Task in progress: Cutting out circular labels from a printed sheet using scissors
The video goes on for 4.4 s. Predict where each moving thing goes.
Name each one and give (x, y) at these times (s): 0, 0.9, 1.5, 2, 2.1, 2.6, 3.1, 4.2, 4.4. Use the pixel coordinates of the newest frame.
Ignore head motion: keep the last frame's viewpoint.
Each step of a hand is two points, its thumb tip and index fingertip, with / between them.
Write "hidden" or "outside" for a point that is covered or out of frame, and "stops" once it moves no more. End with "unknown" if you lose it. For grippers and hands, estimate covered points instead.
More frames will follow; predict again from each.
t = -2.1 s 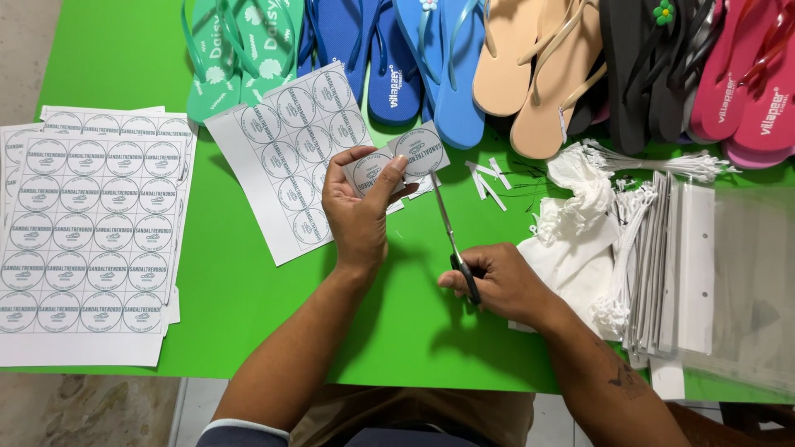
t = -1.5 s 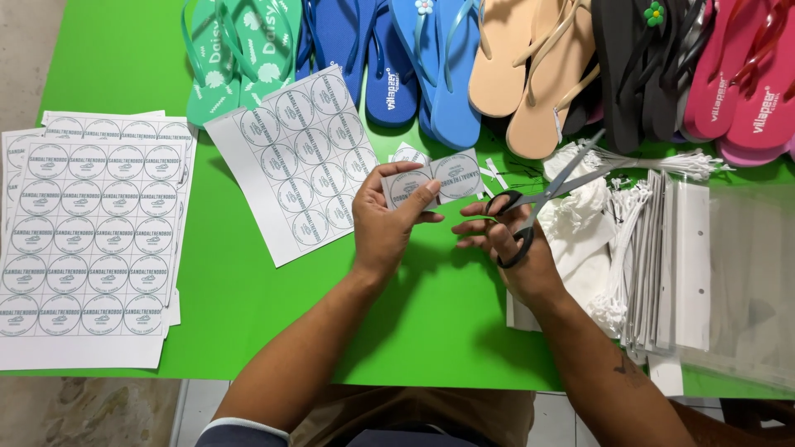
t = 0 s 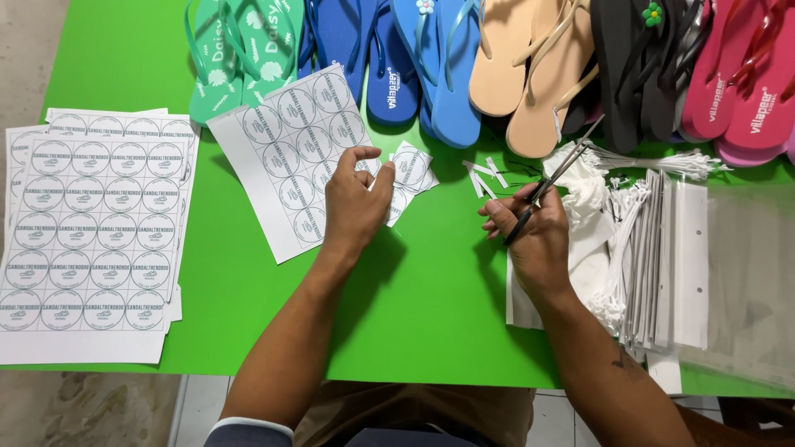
black-handled scissors: (542, 190) (511, 194) (571, 191) (545, 189) (543, 189) (534, 189) (481, 223) (465, 241) (465, 241)
small printed paper label: (396, 202) (465, 198) (468, 193) (466, 212) (466, 212) (461, 202) (425, 162) (434, 172) (434, 172)
left hand: (388, 165)/(380, 156) (453, 197)/(442, 175) (462, 209)/(450, 188) (476, 236)/(470, 210) (478, 230)/(470, 210) (463, 209)/(456, 211) (430, 169)/(424, 179) (439, 175)/(430, 188) (439, 175)/(431, 188)
right hand: (492, 201)/(517, 193) (479, 214)/(508, 199) (512, 196)/(529, 192) (496, 204)/(524, 193) (495, 204)/(525, 192) (492, 205)/(510, 194) (459, 245)/(452, 257) (446, 261)/(465, 283) (446, 261)/(465, 282)

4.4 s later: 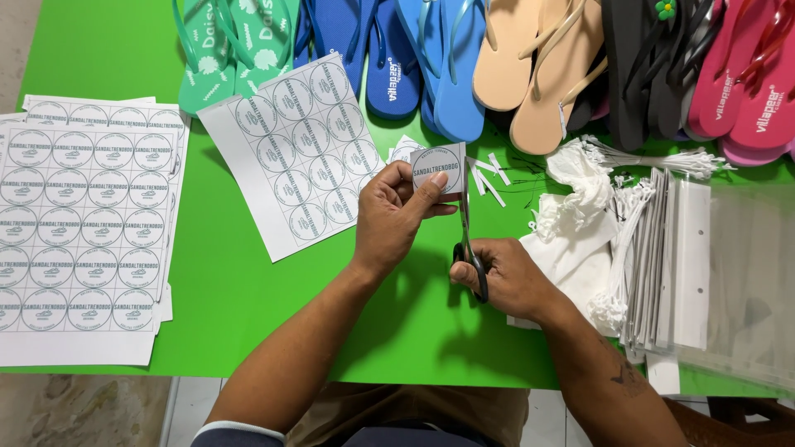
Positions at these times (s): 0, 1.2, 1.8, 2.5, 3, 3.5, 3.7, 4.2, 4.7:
small printed paper label: (437, 170) (440, 171) (437, 170) (435, 169) (435, 168) (420, 179) stops

